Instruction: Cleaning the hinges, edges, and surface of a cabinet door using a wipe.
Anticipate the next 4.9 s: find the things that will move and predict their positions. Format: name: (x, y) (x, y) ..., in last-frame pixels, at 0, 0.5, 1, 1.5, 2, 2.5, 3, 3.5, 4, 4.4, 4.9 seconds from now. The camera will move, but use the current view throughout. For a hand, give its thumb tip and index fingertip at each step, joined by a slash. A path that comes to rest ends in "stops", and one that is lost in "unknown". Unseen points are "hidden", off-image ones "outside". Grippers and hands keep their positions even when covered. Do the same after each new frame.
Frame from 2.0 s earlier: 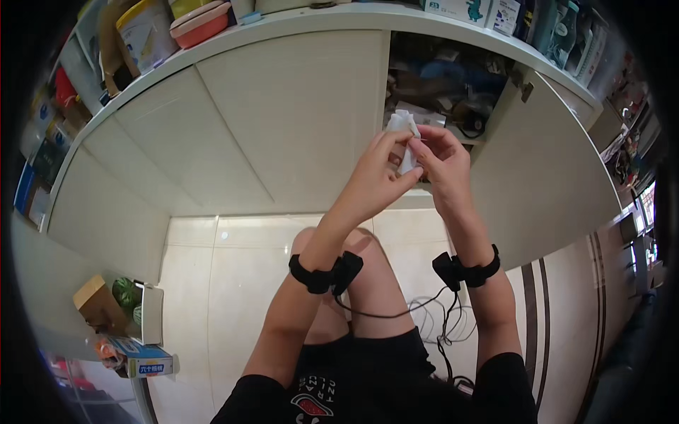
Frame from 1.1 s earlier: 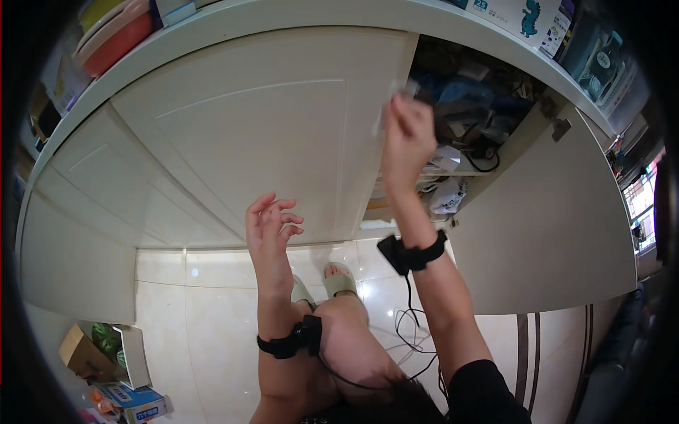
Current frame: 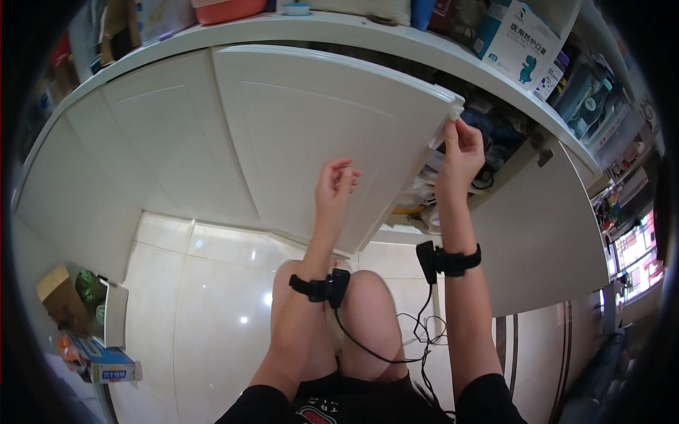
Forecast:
white wipe: (448, 121) (453, 118) (449, 102) (442, 90) (449, 90) (453, 180) (401, 341) (463, 243) (508, 106) (451, 117) (407, 169)
white paneled cabinet door: (324, 154) (308, 167) (306, 165) (311, 159) (314, 147) (309, 134) (313, 144) (314, 151) (316, 164) (295, 167) (281, 152)
left hand: (349, 170)/(347, 161) (405, 108)/(415, 82) (412, 92)/(416, 84) (420, 86)/(421, 77) (418, 70)/(416, 64) (419, 66)/(411, 70) (416, 60)/(404, 64) (413, 73)/(407, 67) (429, 110)/(415, 87) (421, 108)/(410, 82) (425, 100)/(410, 77)
right hand: (452, 123)/(453, 120) (460, 126)/(464, 121) (447, 126)/(445, 115) (455, 103)/(456, 93) (446, 81)/(443, 78) (464, 183)/(460, 177) (396, 334)/(385, 309) (459, 227)/(451, 217) (518, 103)/(515, 90) (446, 122)/(453, 109) (406, 172)/(412, 163)

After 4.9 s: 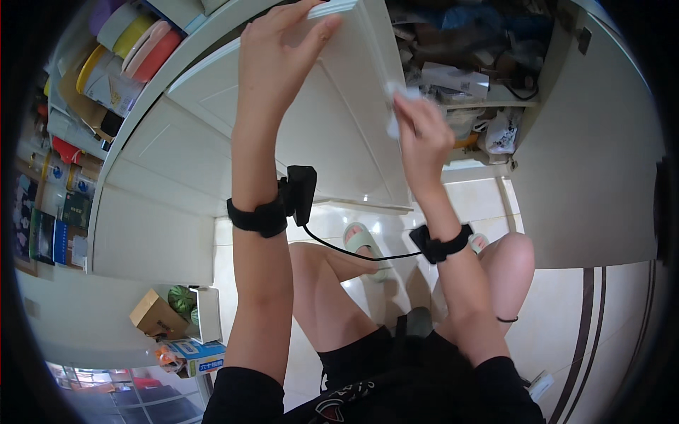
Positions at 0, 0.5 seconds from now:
white wipe: (398, 104) (410, 149)
right hand: (401, 108)/(399, 95) (416, 144)/(415, 134)

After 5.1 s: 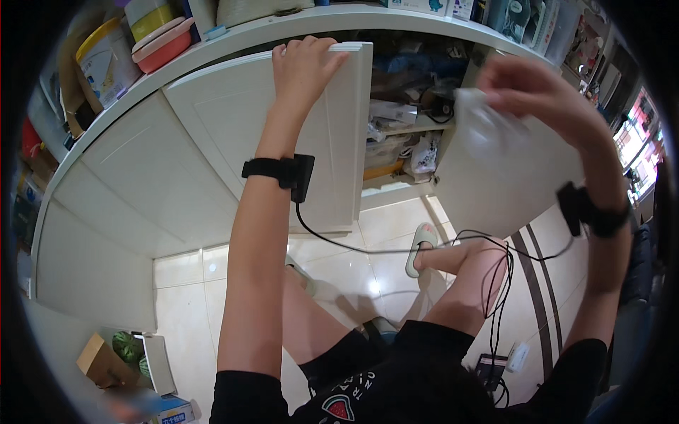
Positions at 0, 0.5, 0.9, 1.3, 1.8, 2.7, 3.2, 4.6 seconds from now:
white wipe: (488, 127) (366, 47) (359, 141) (358, 72) (356, 112) (365, 65) (368, 67) (378, 62)
white paneled cabinet door: (281, 146) (276, 137) (298, 124) (312, 123) (313, 121) (308, 138) (304, 140) (291, 141)
left hand: (345, 56)/(331, 42) (346, 55)/(331, 39) (345, 51)/(332, 37) (339, 64)/(325, 49) (335, 68)/(326, 54) (344, 77)/(327, 59) (345, 77)/(328, 60) (348, 78)/(331, 56)
right hand: (489, 97)/(483, 92) (365, 50)/(367, 41) (362, 141)/(362, 133) (360, 90)/(362, 78) (355, 128)/(357, 113) (368, 74)/(376, 63) (369, 76)/(375, 73) (371, 75)/(379, 75)

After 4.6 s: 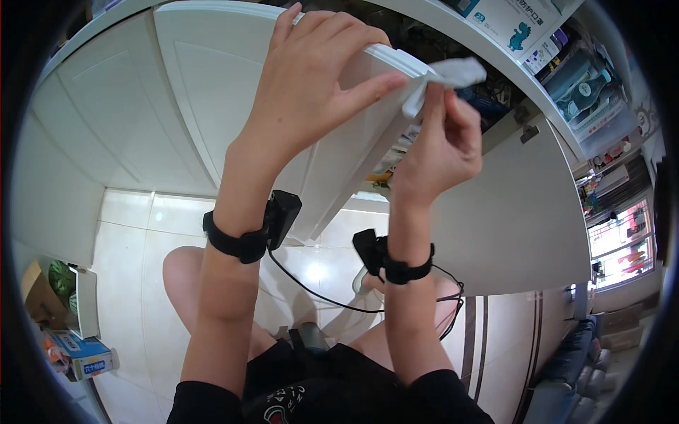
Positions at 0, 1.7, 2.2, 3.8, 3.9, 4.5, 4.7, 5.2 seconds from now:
white wipe: (440, 81) (428, 104) (377, 168) (359, 179) (359, 178) (389, 132) (388, 138) (378, 156)
white paneled cabinet door: (281, 138) (269, 145) (277, 153) (303, 136) (306, 135) (314, 138) (314, 141) (309, 137)
left hand: (397, 83)/(388, 44) (411, 75)/(388, 36) (418, 76)/(391, 30) (408, 66)/(392, 32) (408, 67)/(392, 33) (396, 66)/(386, 35) (394, 69)/(385, 37) (403, 67)/(392, 36)
right hand: (423, 91)/(432, 96) (422, 112)/(427, 114) (375, 167)/(380, 174) (353, 177)/(362, 184) (353, 179)/(361, 185) (375, 143)/(385, 145) (373, 152)/(387, 149) (361, 163)/(381, 162)

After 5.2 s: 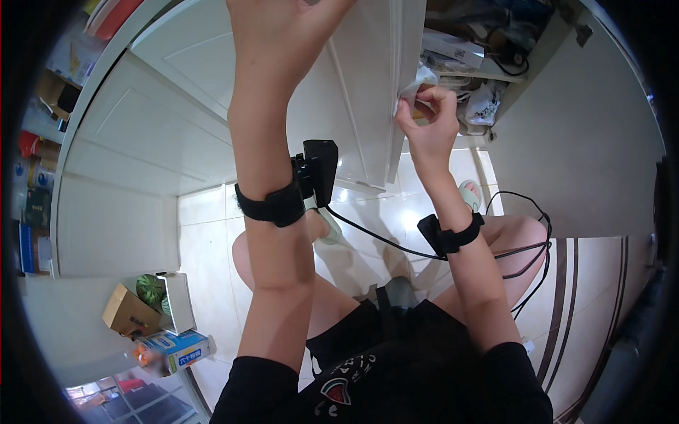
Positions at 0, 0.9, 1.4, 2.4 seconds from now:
white wipe: (415, 86) (411, 77) (412, 113) (409, 72)
right hand: (399, 99)/(420, 92) (398, 91)/(413, 89) (400, 119)/(408, 113) (399, 91)/(402, 84)

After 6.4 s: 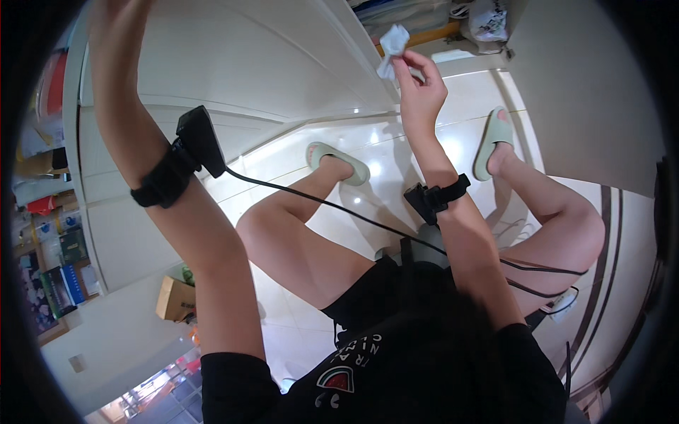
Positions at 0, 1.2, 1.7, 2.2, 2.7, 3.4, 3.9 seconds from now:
white wipe: (392, 50) (401, 89) (385, 68) (377, 66) (377, 67) (388, 75) (391, 78)
white paneled cabinet door: hidden (262, 55) (254, 51) (253, 59) (255, 59) (244, 48) (234, 38)
right hand: (393, 54)/(399, 48) (395, 96)/(400, 95) (382, 79)/(386, 77) (377, 79)/(381, 76) (378, 80)/(380, 77) (383, 85)/(386, 84) (387, 88)/(390, 87)

